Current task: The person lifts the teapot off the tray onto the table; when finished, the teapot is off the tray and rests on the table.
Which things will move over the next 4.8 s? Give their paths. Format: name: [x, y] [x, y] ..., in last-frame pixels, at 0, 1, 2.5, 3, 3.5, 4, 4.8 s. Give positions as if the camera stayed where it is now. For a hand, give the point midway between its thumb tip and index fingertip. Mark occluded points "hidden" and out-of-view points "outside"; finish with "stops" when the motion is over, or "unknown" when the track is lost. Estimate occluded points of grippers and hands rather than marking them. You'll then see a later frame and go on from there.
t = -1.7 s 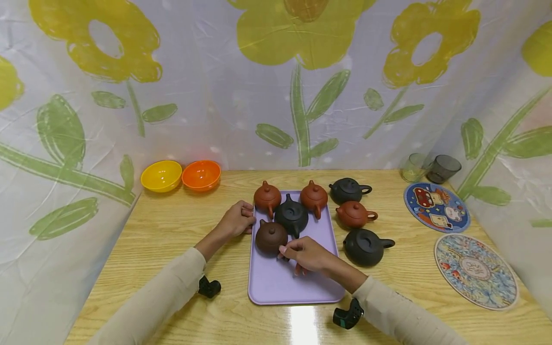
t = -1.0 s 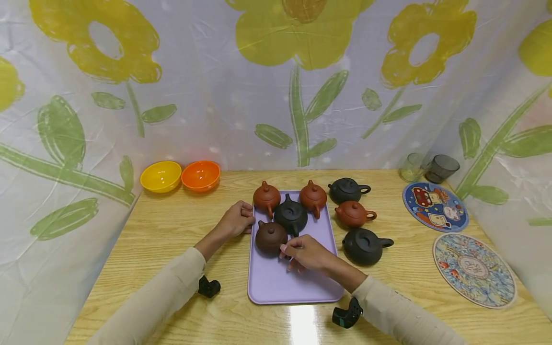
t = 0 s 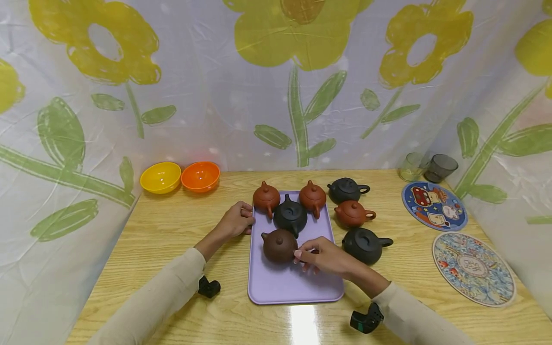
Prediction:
dark brown clay teapot: [279, 246] [298, 273] [354, 298] [365, 297] [369, 291] [372, 283] [373, 283]
right hand: [289, 257] [315, 279] [371, 296] [382, 295] [388, 289] [388, 282] [387, 263]

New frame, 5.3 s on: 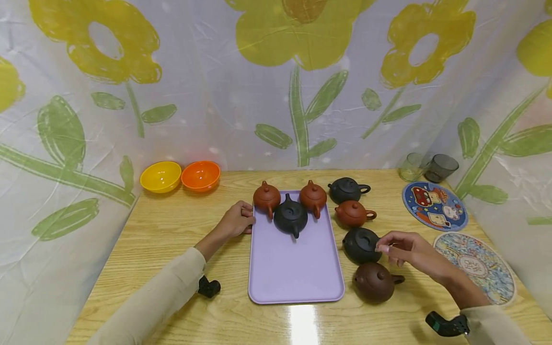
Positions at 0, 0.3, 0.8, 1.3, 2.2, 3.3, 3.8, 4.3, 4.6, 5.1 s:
black clay teapot: [291, 217] [291, 217] [291, 217] [291, 217] [290, 217] [289, 218] [294, 224] [302, 224] [309, 221] [319, 220]
right hand: [371, 245] [351, 239] [312, 231] [291, 229] [290, 230] [291, 229] [298, 229] [310, 230] [319, 227] [331, 226]

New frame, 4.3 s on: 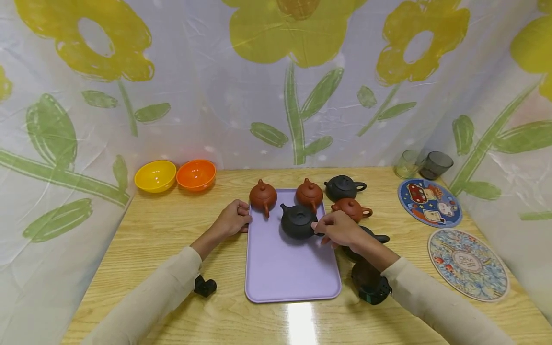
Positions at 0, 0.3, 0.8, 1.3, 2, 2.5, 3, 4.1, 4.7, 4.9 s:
black clay teapot: [298, 222] [305, 219] [315, 219] [330, 216] [357, 214] [378, 199] [387, 195] [382, 204] stops
right hand: [306, 228] [315, 225] [327, 224] [345, 221] [373, 218] [391, 204] [398, 199] [389, 204] [385, 197] [385, 197]

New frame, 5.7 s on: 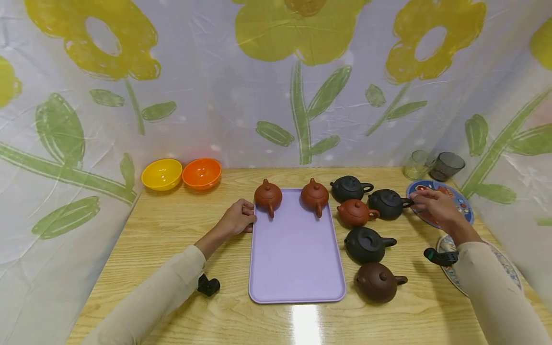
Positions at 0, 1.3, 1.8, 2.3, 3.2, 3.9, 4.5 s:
right hand: [400, 194] [344, 195] [313, 196] [289, 197] [268, 204] [263, 209] [268, 208]

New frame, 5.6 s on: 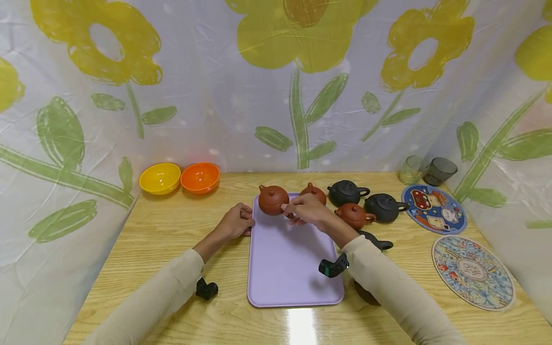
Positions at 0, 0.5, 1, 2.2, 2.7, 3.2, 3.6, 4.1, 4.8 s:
red clay teapot: [273, 200] [279, 202] [285, 204] [314, 210] [338, 210] [359, 212] [374, 215] [391, 220] [398, 225]
right hand: [276, 211] [284, 212] [292, 215] [325, 220] [349, 220] [372, 221] [386, 222] [402, 223] [411, 227]

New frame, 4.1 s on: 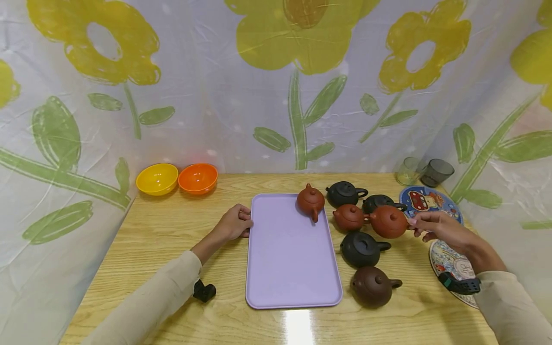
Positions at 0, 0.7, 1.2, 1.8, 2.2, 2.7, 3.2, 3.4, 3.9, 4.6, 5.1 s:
red clay teapot: [389, 221] [396, 225] [396, 231] stops
right hand: [400, 224] [409, 228] [406, 231] [405, 233] [405, 233] [411, 226] [399, 214] [385, 212] [349, 208] [321, 207] [312, 196]

